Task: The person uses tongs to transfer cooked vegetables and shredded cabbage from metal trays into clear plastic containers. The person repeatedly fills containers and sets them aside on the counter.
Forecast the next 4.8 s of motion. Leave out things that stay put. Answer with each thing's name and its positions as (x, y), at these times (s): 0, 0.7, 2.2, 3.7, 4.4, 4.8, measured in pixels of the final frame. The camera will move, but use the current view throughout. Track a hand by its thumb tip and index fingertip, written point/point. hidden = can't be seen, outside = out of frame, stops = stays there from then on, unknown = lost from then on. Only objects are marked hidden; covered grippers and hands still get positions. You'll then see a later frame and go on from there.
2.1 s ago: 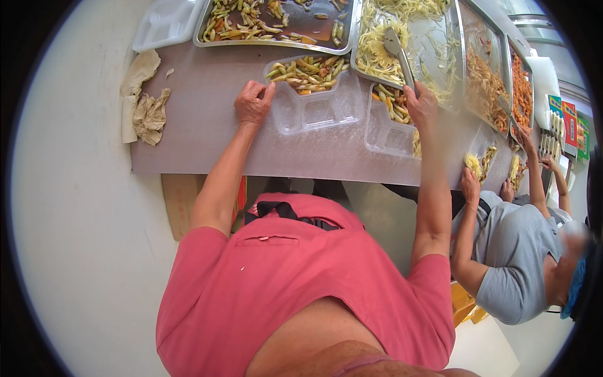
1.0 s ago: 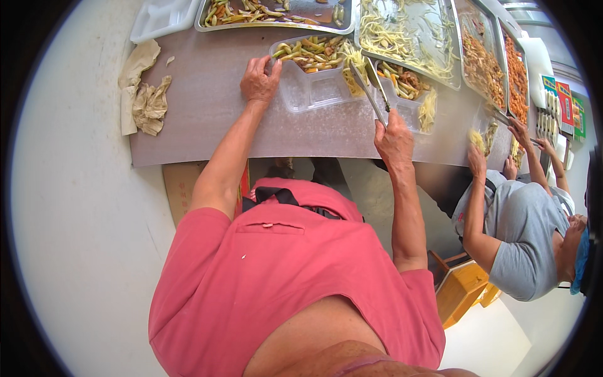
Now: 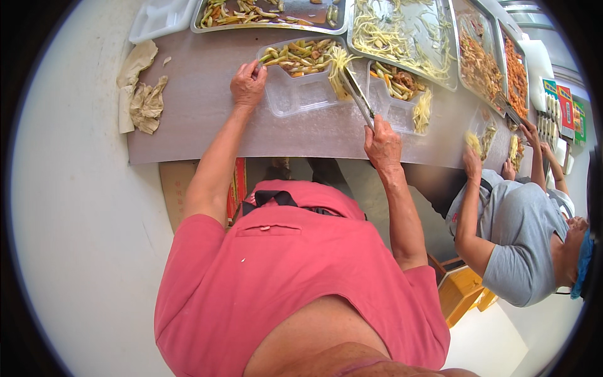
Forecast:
metal tongs: (357, 96) (364, 82) (390, 107) (395, 103) (469, 171) (476, 128)
bunch of shredded cabbage: (340, 73) (343, 85) stops
left hand: (264, 68)/(259, 62) (256, 72)/(251, 67) (340, 56)/(339, 53) (284, 72)/(277, 52) (435, 116)/(434, 114) (400, 112)/(397, 111)
right hand: (368, 128)/(377, 120) (372, 107)/(380, 107) (384, 139)/(393, 129) (389, 136)/(400, 130) (443, 184)/(453, 180) (451, 151)/(464, 142)

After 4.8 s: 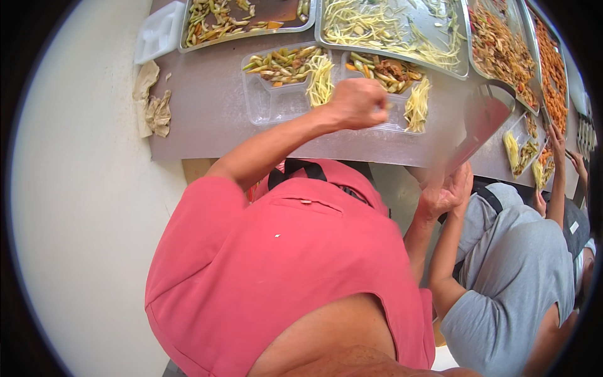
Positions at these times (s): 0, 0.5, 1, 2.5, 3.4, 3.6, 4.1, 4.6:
metal tongs: (476, 132) (414, 69) (424, 71) (307, 54) outside outside outside (254, 22)
clear plastic compartment container: (159, 33) (159, 33) (159, 33) (159, 29) (230, 99) stops
left hand: (381, 110)/(378, 108) (315, 101)/(312, 101) (252, 81)/(248, 75) (177, 33)/(177, 24) (187, 93)/(182, 87) (190, 98)/(186, 93) (193, 98)/(189, 93) (203, 100)/(200, 93)
right hand: (437, 161)/(459, 149) (390, 120)/(412, 99) (400, 120)/(419, 101) (295, 101)/(314, 80) outside outside outside (278, 40)/(277, 18)

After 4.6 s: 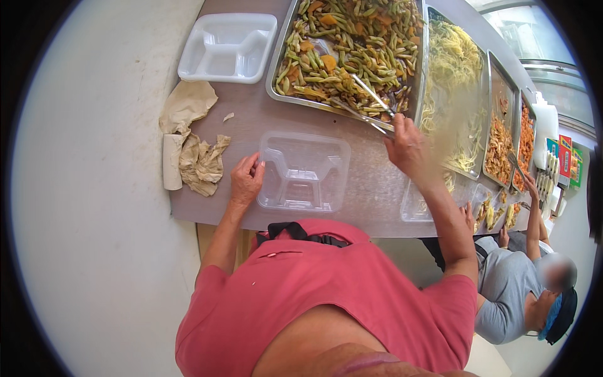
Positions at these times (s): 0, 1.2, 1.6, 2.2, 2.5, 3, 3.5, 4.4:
metal tongs: (367, 106) (376, 92) (348, 129) (345, 135) (332, 125) (346, 131) (372, 156) (394, 86)
clear plastic compartment container: (302, 172) (328, 147) stops
portion of cooked green vegetables: hidden (360, 79) (326, 124) (322, 127) (324, 129) stops
left hand: (263, 163)/(259, 153) (288, 133)/(284, 126) stops
right hand: (388, 138)/(399, 119) (390, 119)/(388, 125) (371, 151)/(376, 137) (374, 158)/(379, 147) (361, 143)/(365, 136) (367, 158)/(373, 149) (392, 181)/(398, 172) (406, 108)/(416, 103)

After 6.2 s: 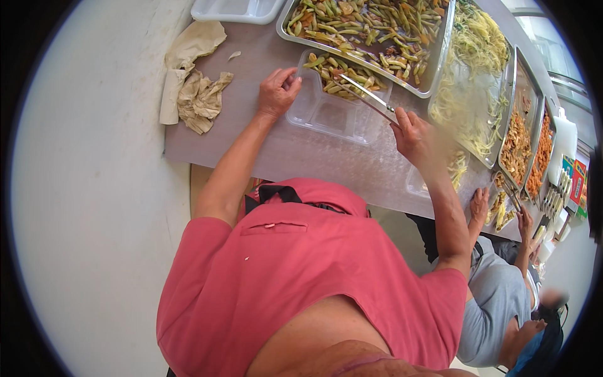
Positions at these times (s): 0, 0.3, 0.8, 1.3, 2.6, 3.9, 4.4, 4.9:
metal tongs: (368, 100) (380, 93) (405, 86) (374, 94) (381, 94) (390, 103) (355, 93) (379, 111)
clear plastic compartment container: (338, 97) (338, 97) (338, 97) (338, 97) (338, 97) (338, 97) (347, 111) (352, 116)
left hand: (299, 79)/(296, 71) (300, 81)/(296, 72) (313, 52)/(312, 45) (310, 63)/(309, 60) (275, 81)/(272, 80) (299, 89)/(298, 75) (306, 100)/(306, 84) (313, 105)/(313, 89)
right hand: (394, 126)/(399, 115) (400, 121)/(407, 112) (411, 126)/(423, 113) (390, 131)/(399, 118) (395, 127)/(398, 131) (399, 133)/(407, 130) (369, 122)/(378, 118) (387, 143)/(398, 139)

